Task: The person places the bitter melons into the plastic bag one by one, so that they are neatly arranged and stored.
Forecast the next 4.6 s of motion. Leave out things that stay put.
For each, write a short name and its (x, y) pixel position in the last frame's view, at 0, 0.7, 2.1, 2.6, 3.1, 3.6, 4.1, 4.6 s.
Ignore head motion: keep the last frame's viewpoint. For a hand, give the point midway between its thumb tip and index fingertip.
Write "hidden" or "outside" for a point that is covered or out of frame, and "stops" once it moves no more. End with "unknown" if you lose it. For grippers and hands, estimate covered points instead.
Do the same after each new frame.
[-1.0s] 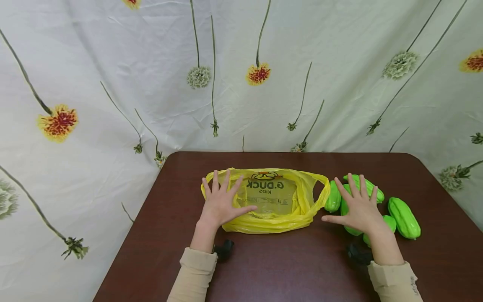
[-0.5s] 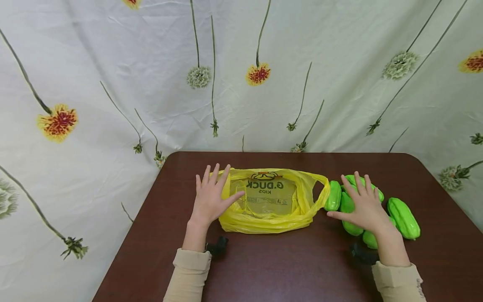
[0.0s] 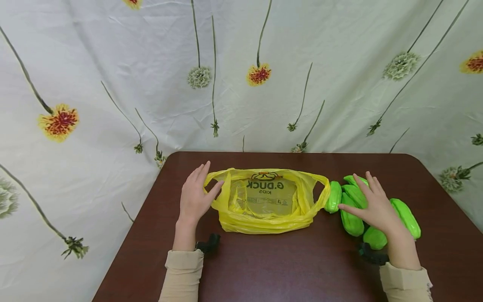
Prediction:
left hand: (207, 172) (196, 177) (206, 201) (207, 203) stops
right hand: (337, 190) (361, 186) (391, 196) (395, 201) (393, 204) stops

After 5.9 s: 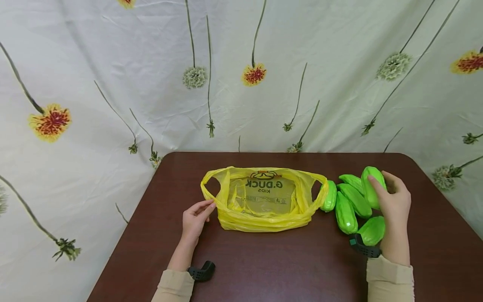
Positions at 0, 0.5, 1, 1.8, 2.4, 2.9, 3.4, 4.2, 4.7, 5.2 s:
green bitter melon: (374, 187) (359, 182) (347, 179) (335, 178) (321, 178) (307, 178) (288, 177) (265, 181) (254, 186) (250, 190)
right hand: (367, 173) (353, 167) (341, 165) (329, 164) (315, 164) (301, 163) (282, 164) (259, 168) (249, 173) (244, 179)

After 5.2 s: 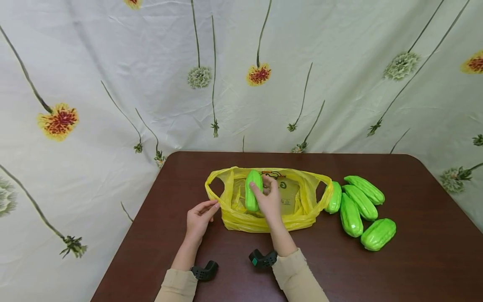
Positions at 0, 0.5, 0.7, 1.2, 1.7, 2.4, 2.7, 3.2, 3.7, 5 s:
green bitter melon: (254, 190) (252, 193) (251, 194) (247, 196) (243, 197) stops
right hand: (247, 179) (247, 181) (245, 182) (242, 185) (240, 187) (240, 187) (242, 185) (250, 178) (262, 173) (318, 168)

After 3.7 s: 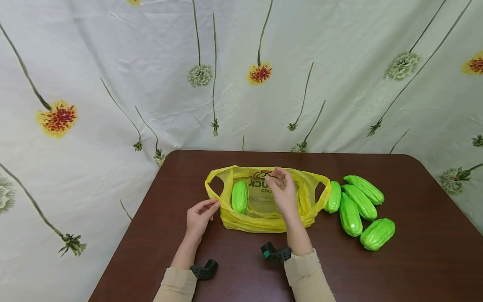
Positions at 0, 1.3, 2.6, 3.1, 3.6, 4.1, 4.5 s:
right hand: (262, 172) (319, 167) (378, 189) (390, 196) (390, 205) (379, 208) (375, 208)

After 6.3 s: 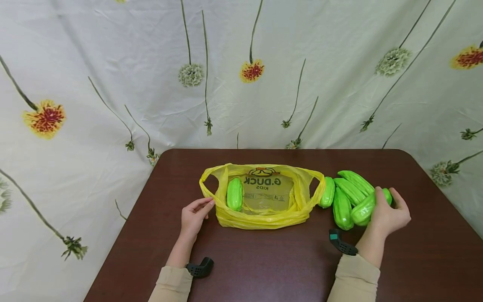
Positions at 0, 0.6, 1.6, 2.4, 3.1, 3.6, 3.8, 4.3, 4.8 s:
green bitter melon: (371, 206) (350, 193) (320, 186) (284, 186) (270, 190) (263, 193) (261, 194) (258, 197) (257, 200)
right hand: (373, 185) (349, 171) (317, 161) (278, 163) (262, 167) (255, 171) (253, 173) (249, 176) (248, 179)

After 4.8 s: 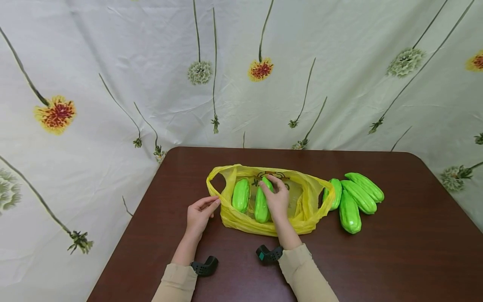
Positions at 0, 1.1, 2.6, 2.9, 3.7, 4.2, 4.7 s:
right hand: (254, 178) (254, 187) (250, 184) (253, 183) (270, 171) (294, 164) (331, 166)

